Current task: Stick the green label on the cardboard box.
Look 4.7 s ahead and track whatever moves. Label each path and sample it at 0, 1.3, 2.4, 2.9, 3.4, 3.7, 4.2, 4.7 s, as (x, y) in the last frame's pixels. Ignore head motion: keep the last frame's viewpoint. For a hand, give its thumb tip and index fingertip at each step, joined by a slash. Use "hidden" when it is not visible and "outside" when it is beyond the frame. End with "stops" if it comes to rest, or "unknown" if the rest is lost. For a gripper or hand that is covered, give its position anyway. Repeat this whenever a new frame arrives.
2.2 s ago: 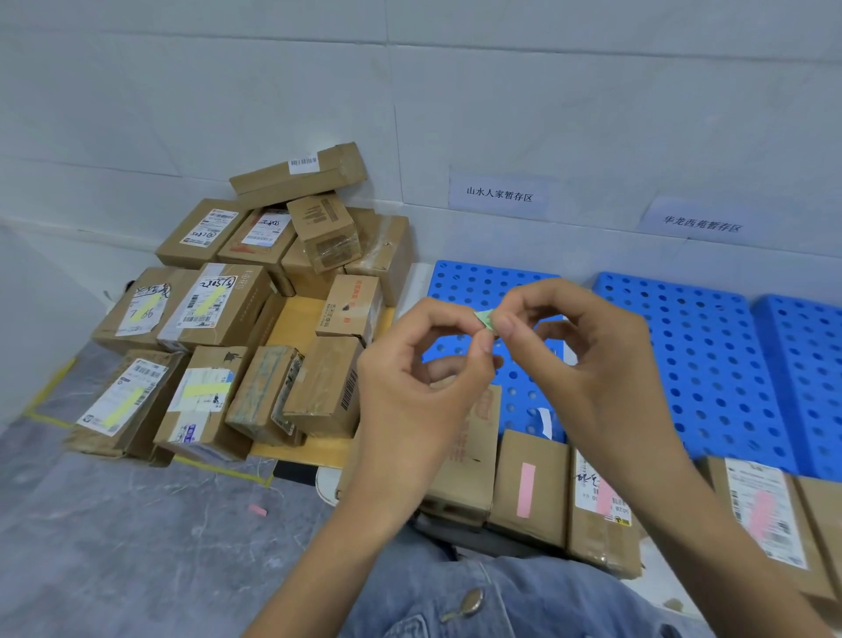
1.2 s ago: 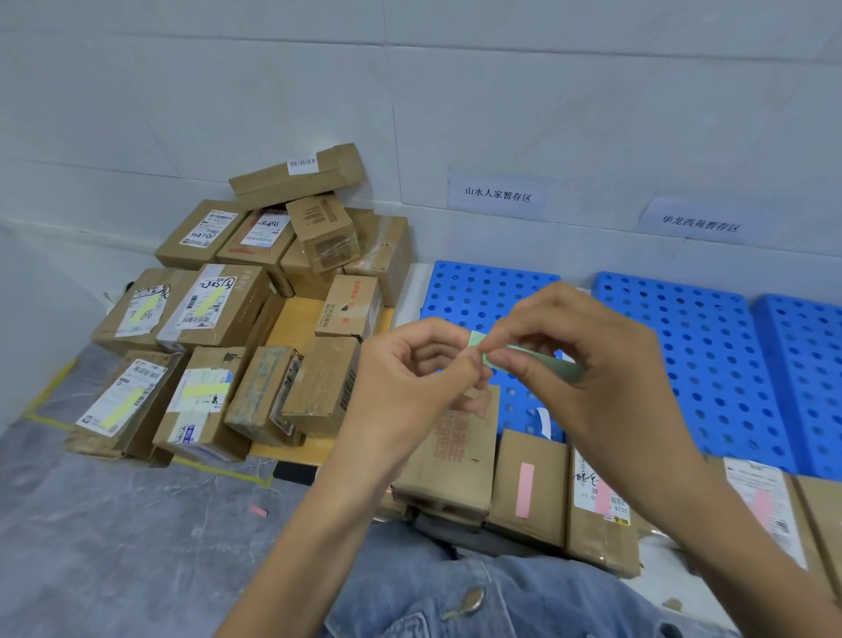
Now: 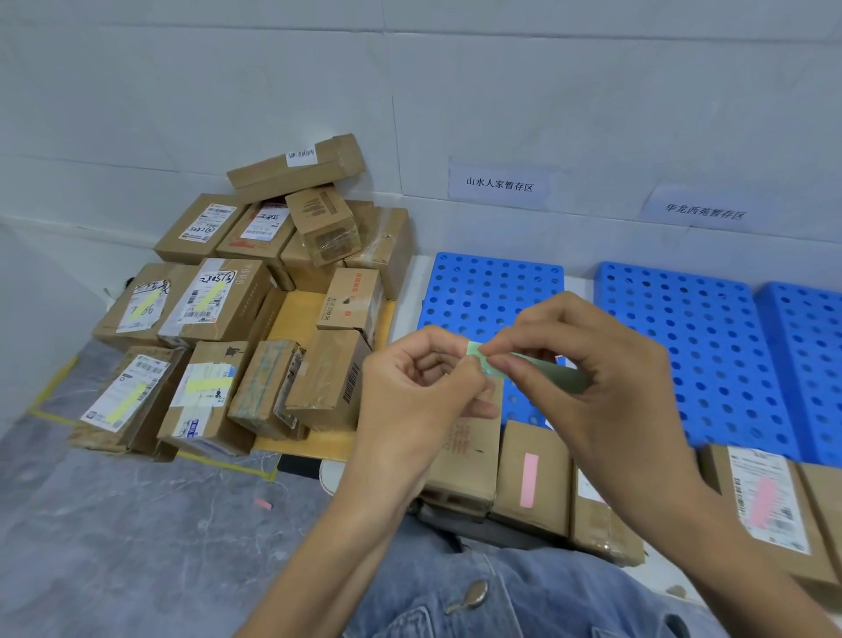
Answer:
pad of green labels: (524, 367) (507, 378) (511, 371) (445, 380) (388, 432) (390, 432) (393, 433) (397, 434)
green label: hidden hidden hidden (496, 362) (459, 428) (464, 432) (462, 432) (429, 353)
cardboard box with red print: (463, 450) (463, 450) (463, 450) (463, 450) (463, 450) (448, 441) (449, 427) (384, 323)
left hand: (480, 359)/(481, 366) (466, 371)/(486, 369) (480, 375)/(485, 365) (420, 391)/(428, 394) (382, 445)/(383, 456) (402, 416)/(399, 406) (426, 415)/(422, 396) (366, 327)/(367, 300)
right hand: (489, 360)/(480, 353) (493, 363)/(487, 353) (481, 368)/(492, 368) (519, 355)/(519, 364) (467, 443)/(464, 441) (462, 435)/(457, 433) (460, 453)/(454, 392) (423, 356)/(412, 295)

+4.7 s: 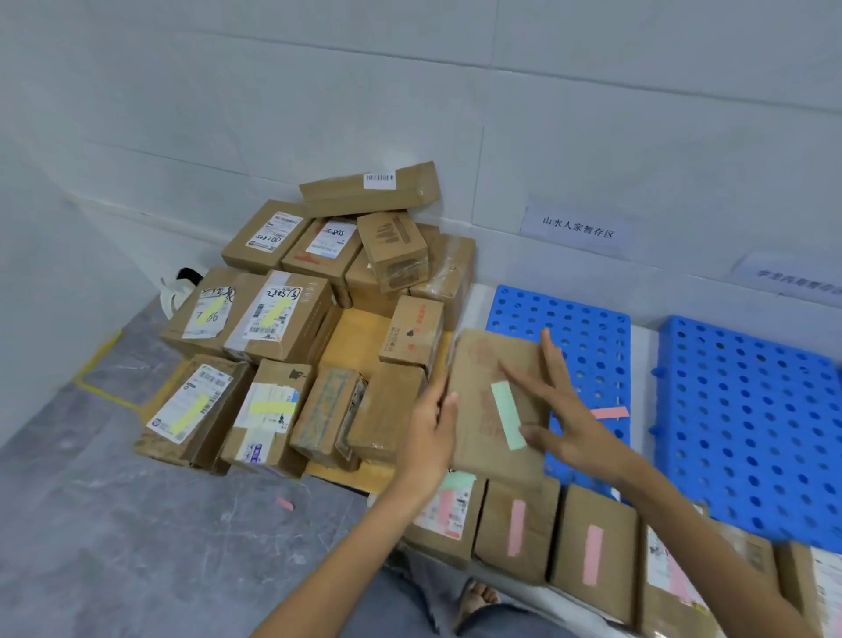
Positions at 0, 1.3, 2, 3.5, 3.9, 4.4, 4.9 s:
pad of green labels: (457, 483) (457, 483) (457, 483) (596, 447) (617, 458) (620, 460) (623, 474)
green label: (508, 414) (353, 335) stops
cardboard box with red print: (497, 408) (351, 335) stops
small taped cardboard box: (413, 333) (411, 327) (488, 322) (563, 508) stops
left hand: (455, 388)/(459, 360) (380, 323)/(391, 307) (470, 343)/(467, 311) (572, 457)/(570, 454) (597, 473)/(606, 473) (607, 483)/(610, 484) (622, 498)/(648, 507)
right hand: (511, 426)/(506, 361) (429, 330)/(447, 320) (460, 344)/(523, 324) (639, 472)/(621, 468) (654, 492)/(645, 486) (664, 510)/(650, 504) (640, 498)/(635, 497)

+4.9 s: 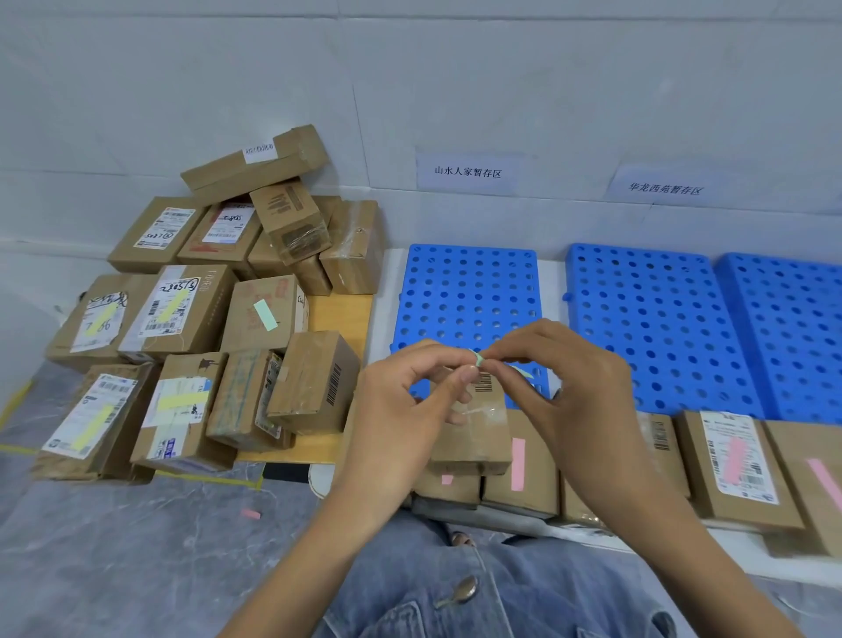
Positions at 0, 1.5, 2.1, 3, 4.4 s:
pad of green labels: (507, 367) (364, 402) (383, 398) hidden hidden
green strip with patterned backing: hidden hidden hidden (495, 320) (510, 287)
left hand: (476, 368)/(488, 363) (369, 421)/(375, 410) (373, 399)/(375, 387) (476, 342)/(483, 335) (468, 331)/(475, 329)
right hand: (488, 363)/(486, 363) (501, 375)/(491, 373) (474, 377)/(462, 378) (482, 345)/(468, 355) (485, 322)/(484, 334)

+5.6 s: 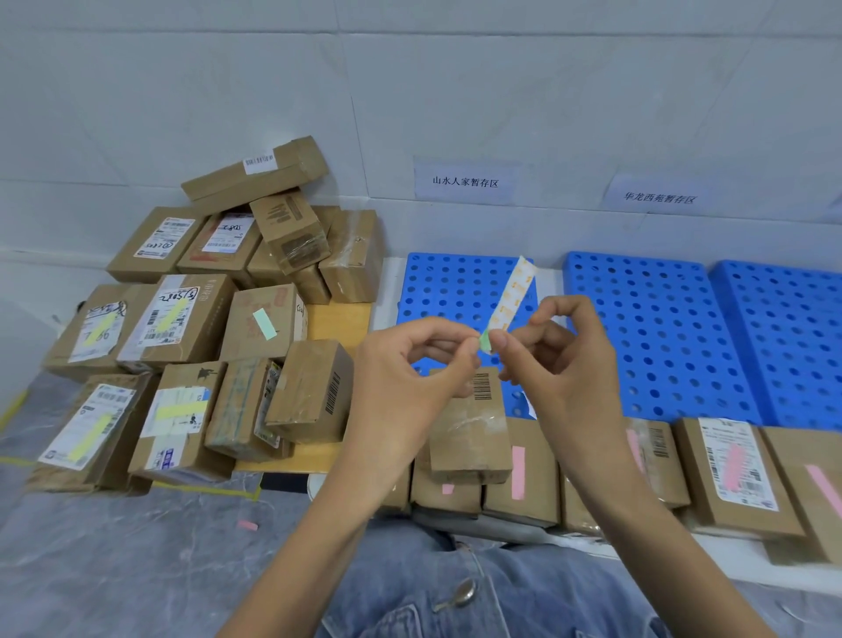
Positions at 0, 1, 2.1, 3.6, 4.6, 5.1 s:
green label: (485, 341) (409, 323) (386, 374) (475, 385) (462, 317) (472, 315)
green strip with patterned backing: (509, 300) (397, 323) (477, 391) (523, 433) stops
left hand: (475, 343)/(484, 339) (422, 367)/(427, 364) (379, 392)/(378, 393) (468, 395)/(473, 402) (461, 345)/(460, 333) (477, 345)/(469, 334)
right hand: (492, 332)/(525, 327) (427, 361)/(423, 362) (497, 411)/(498, 405) (475, 378)/(477, 373) (485, 354)/(484, 364) (485, 353)/(481, 358)

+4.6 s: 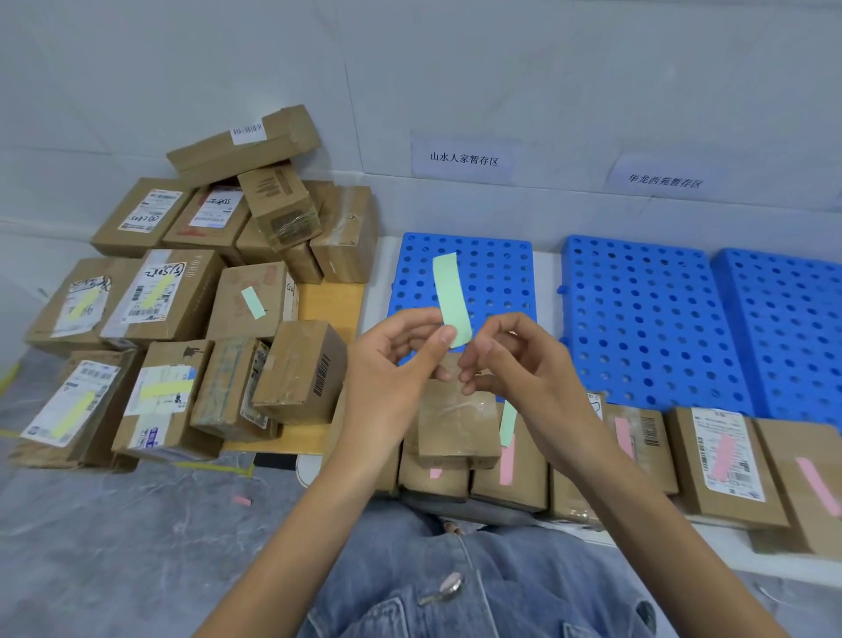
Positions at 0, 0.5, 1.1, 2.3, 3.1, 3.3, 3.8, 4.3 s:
green label: (451, 300) (461, 298) (504, 298) (482, 299) (480, 318) (489, 303) (492, 333) (475, 302)
left hand: (450, 329)/(448, 318) (466, 330)/(457, 319) (473, 320)/(481, 321) (469, 324)/(476, 318) (468, 339)/(479, 337) (479, 335)/(486, 331) (485, 337)/(491, 336) (493, 337)/(496, 339)
right hand: (473, 340)/(473, 350) (474, 339)/(469, 344) (482, 325)/(494, 321) (487, 316)/(481, 301) (483, 334)/(482, 319) (494, 329)/(498, 317) (494, 336)/(509, 323) (496, 337)/(507, 318)

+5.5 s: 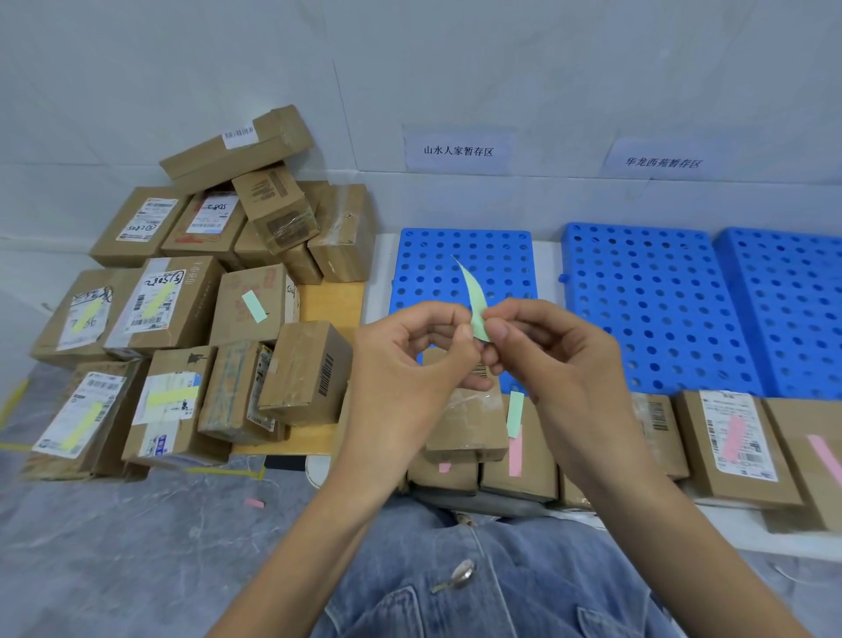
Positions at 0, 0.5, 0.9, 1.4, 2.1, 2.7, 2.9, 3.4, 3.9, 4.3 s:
green label: (475, 303) (480, 305) (494, 296) (505, 292) (502, 294) (494, 295) (488, 297) (494, 288) (496, 302) (495, 301)
left hand: (470, 329)/(488, 333) (481, 338)/(482, 324) (487, 338)/(490, 324) (498, 338)/(503, 328) (494, 332)/(497, 327) (478, 343)/(483, 346) (480, 347)/(480, 347) (482, 351)/(483, 349) (488, 349)/(501, 339) (489, 343)/(500, 341)
right hand: (487, 328)/(481, 322) (502, 324)/(488, 320) (498, 326)/(500, 320) (505, 328)/(512, 317) (510, 319)/(509, 313) (494, 336)/(494, 324) (494, 336)/(493, 327) (489, 338)/(484, 333) (515, 328)/(503, 321) (513, 329)/(501, 322)

